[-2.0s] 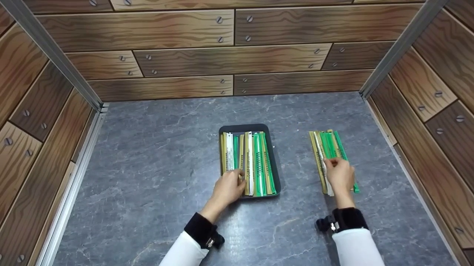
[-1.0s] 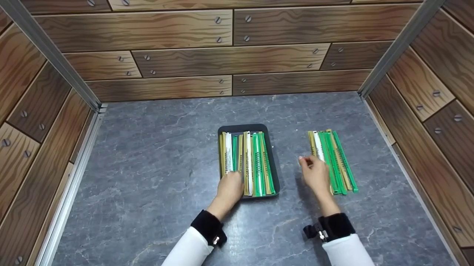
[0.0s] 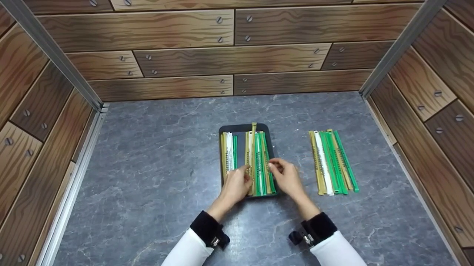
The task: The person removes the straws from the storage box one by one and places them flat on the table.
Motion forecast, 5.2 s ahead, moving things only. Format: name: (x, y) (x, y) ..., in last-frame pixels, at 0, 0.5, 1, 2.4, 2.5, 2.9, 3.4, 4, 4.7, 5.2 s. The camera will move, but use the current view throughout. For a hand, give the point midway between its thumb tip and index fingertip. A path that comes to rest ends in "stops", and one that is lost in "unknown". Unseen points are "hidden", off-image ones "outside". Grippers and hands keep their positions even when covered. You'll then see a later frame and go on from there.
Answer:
yellow wrapped straw: (251, 156) (265, 160) (278, 155) (323, 162) stops
yellow wrapped straw: (266, 163) (266, 163) (266, 163) (266, 163) (266, 163) (266, 163) (266, 163) (266, 163) (263, 158) (256, 160)
left hand: (256, 174) (267, 176) (261, 173) (230, 168) stops
right hand: (274, 166) (270, 164) (281, 159) (332, 160) (332, 160) (321, 159) (280, 161) (267, 171) stops

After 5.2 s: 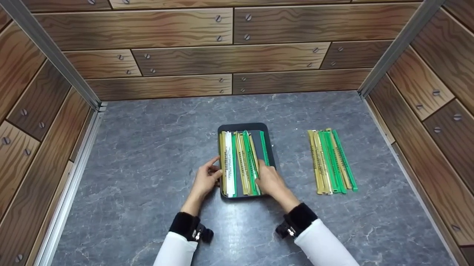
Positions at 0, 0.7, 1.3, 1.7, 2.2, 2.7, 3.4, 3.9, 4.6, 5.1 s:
yellow wrapped straw: (255, 159) (254, 157) (272, 153) (313, 152) (321, 159) stops
right hand: (263, 171) (264, 167) (284, 167) (321, 166) (327, 168) (286, 163) (254, 173) (261, 171) (261, 170) (270, 165)

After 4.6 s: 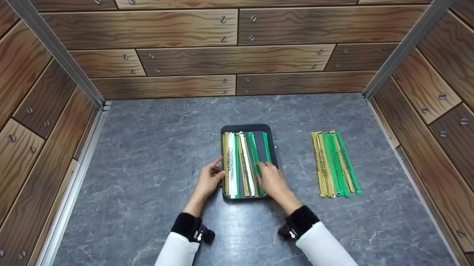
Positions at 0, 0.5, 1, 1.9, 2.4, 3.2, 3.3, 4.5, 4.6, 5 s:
green wrapped straw: (255, 159) (259, 158) (306, 150) (334, 160) (335, 165) stops
white wrapped straw: (256, 160) (256, 160) (256, 160) (256, 160) (256, 160) (257, 161) (256, 160) (259, 156) (262, 154) (291, 154)
right hand: (263, 171) (272, 167) (316, 164) (340, 172) (299, 167) (267, 176) (268, 177) (264, 173) (269, 170) (299, 167)

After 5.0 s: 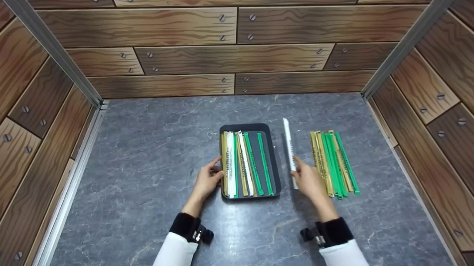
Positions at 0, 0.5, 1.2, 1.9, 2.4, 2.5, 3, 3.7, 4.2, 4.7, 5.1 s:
white wrapped straw: (290, 154) (317, 157) (321, 161) stops
green wrapped straw: (253, 164) (253, 164) (253, 164) (253, 164) (253, 164) (253, 164) (251, 163) (299, 150) (326, 159) stops
right hand: (298, 166) (324, 170) (313, 167) (261, 174) (262, 174) (263, 173) (263, 175) (307, 162) (331, 169) (332, 173) (323, 166)

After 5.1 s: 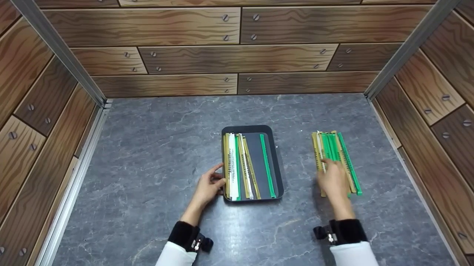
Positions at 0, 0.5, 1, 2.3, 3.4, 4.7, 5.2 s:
yellow wrapped straw: (252, 166) (252, 166) (251, 165) (285, 150) (311, 160) stops
right hand: (325, 167) (269, 170) (260, 179) (293, 164) (319, 172) (251, 182) (258, 182)

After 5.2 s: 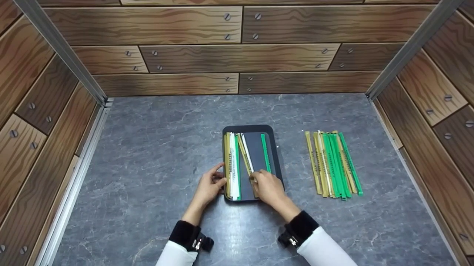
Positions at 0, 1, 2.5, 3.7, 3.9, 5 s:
white wrapped straw: (250, 163) (266, 150) (316, 165) stops
yellow wrapped straw: (247, 166) (247, 166) (247, 166) (248, 165) (249, 164) (257, 155)
right hand: (258, 182) (278, 170) (322, 173) (257, 178) (261, 177) (274, 176)

